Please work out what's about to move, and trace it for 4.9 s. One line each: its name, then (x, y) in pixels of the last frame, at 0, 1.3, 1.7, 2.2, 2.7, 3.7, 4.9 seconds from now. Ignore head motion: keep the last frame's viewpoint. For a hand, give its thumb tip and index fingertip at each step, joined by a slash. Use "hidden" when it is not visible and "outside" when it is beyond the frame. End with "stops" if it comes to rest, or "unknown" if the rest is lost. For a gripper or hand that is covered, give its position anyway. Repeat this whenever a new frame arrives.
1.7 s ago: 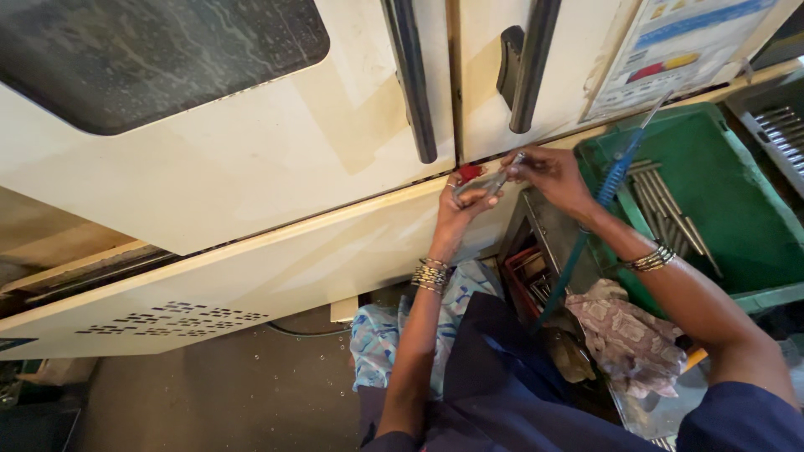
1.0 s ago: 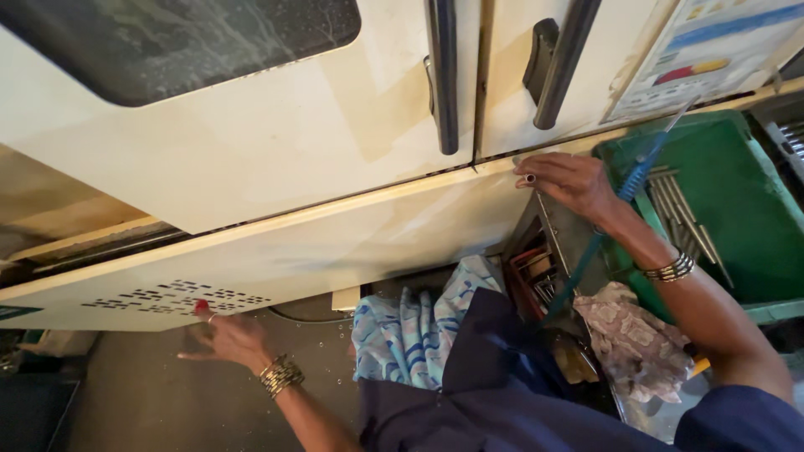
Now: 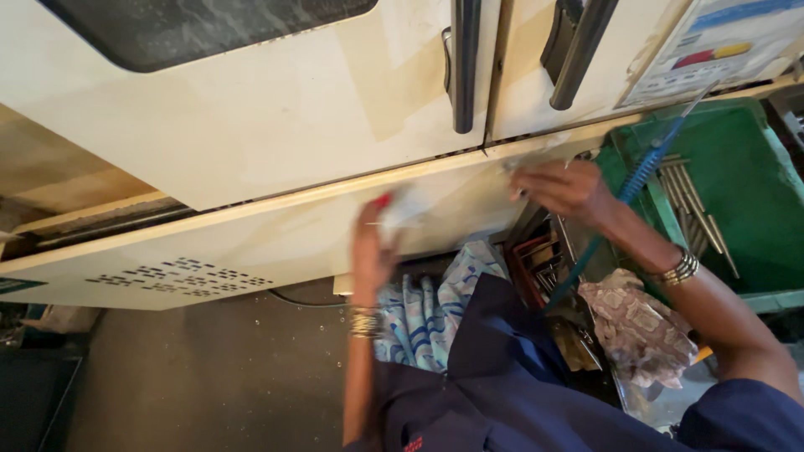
shiny machined metal tube: (515, 180) (412, 217) (323, 214) (314, 235) (326, 226) (451, 221) (541, 224)
blue air blow gun: (643, 171) (680, 153) (446, 252) (416, 258) (411, 245) (682, 160) (636, 180)
left hand: (398, 232)/(381, 201) (427, 197)/(421, 176) (325, 206)/(332, 180) (313, 228)/(319, 203) (339, 223)/(342, 197) (443, 226)/(455, 199) (523, 227)/(537, 198)
right hand: (525, 194)/(514, 182) (658, 138)/(667, 126) (438, 280)/(417, 247) (407, 286)/(385, 257) (398, 268)/(401, 257) (649, 150)/(667, 153) (535, 229)/(539, 205)

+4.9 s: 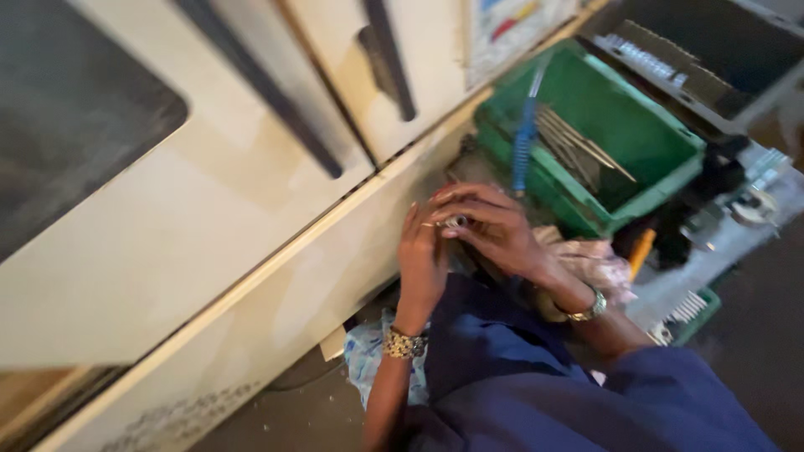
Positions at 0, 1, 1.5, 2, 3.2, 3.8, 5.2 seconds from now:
pink patterned rag: (588, 266) (588, 266) (588, 266) (576, 228) (440, 267) (448, 268) (409, 270)
cream sliding machine door with window: (151, 188) (188, 153) (197, 139) (166, 168) stops
left hand: (445, 230)/(443, 199) (293, 80)/(232, 72) (294, 97)/(226, 85) (390, 232)/(349, 218) (372, 263)/(379, 250) (472, 283)/(441, 251) (434, 252)/(453, 254)
right hand: (450, 231)/(441, 210) (669, 77)/(693, 76) (572, 218)/(582, 203) (602, 237)/(607, 225) (477, 242)/(463, 231) (434, 266)/(431, 231) (444, 274)/(435, 262)

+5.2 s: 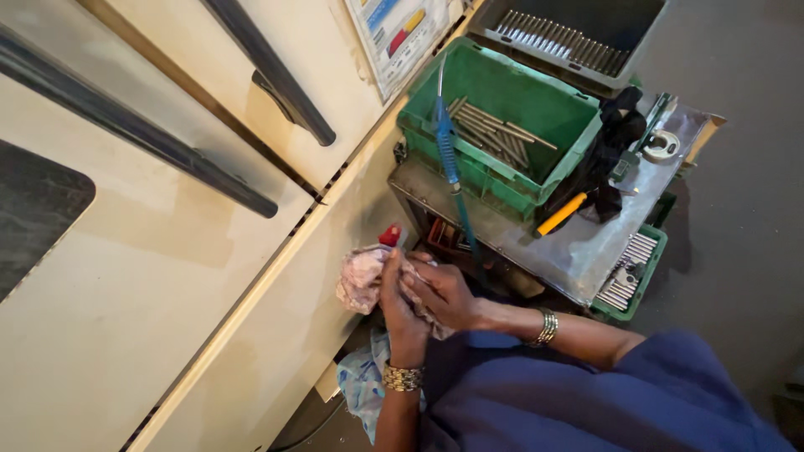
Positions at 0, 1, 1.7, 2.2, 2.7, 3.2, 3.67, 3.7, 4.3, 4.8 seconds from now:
pink patterned rag: (374, 281) (583, 199) (590, 194) (575, 200) stops
cream sliding machine door with window: (100, 245) (100, 245) (100, 245) (100, 245) (77, 254) (54, 251) (64, 248) (64, 249) (84, 250) (86, 240)
left hand: (393, 257)/(411, 254) (263, 260)/(250, 250) (215, 259)/(191, 257) (196, 151)/(100, 154) (175, 94)/(190, 97) (187, 91)/(208, 91) (192, 96)/(198, 98) (192, 95)/(198, 98) (193, 99)/(196, 102) (186, 97)/(191, 100)
right hand: (409, 275)/(398, 266) (576, 214)/(592, 187) (592, 180)/(621, 151) (529, 41)/(544, 38) (488, 115)/(489, 115) (486, 126)/(481, 119) (470, 108)/(478, 105) (470, 108)/(478, 103) (474, 53)/(493, 56) (500, 21)/(501, 30)

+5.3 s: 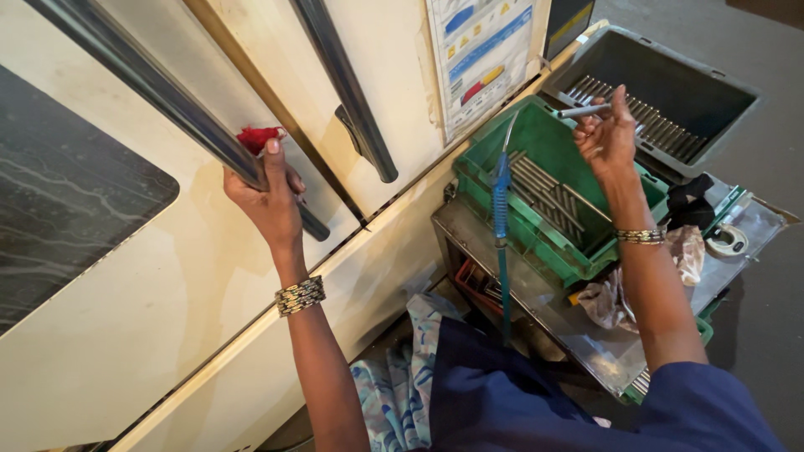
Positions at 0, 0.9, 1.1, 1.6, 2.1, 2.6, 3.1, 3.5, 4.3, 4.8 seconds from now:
cream sliding machine door with window: (153, 247) (111, 277) (109, 275) (107, 271) (109, 272) (113, 268) (118, 261) (110, 266) (110, 271) (90, 286)
dull steel tube: (585, 110) (599, 112) (595, 112) (593, 112) (588, 115) (589, 111) (545, 191) (560, 214) stops
left hand: (273, 139)/(276, 141) (277, 139)/(277, 143) (277, 138)/(277, 145) (277, 138)/(277, 138) (279, 138)/(278, 140) (279, 137)/(280, 138) (273, 142)/(273, 143) (276, 141)/(274, 140) (270, 144)/(266, 140) (252, 150)/(255, 151)
right hand: (624, 89)/(599, 103) (584, 95)/(587, 99) (580, 95)/(587, 101) (577, 96)/(583, 102) (574, 99)/(580, 105) (575, 95)/(580, 102) (533, 180)/(535, 190) (531, 211)/(548, 218) (524, 200)/(548, 205) (525, 206)/(550, 209)

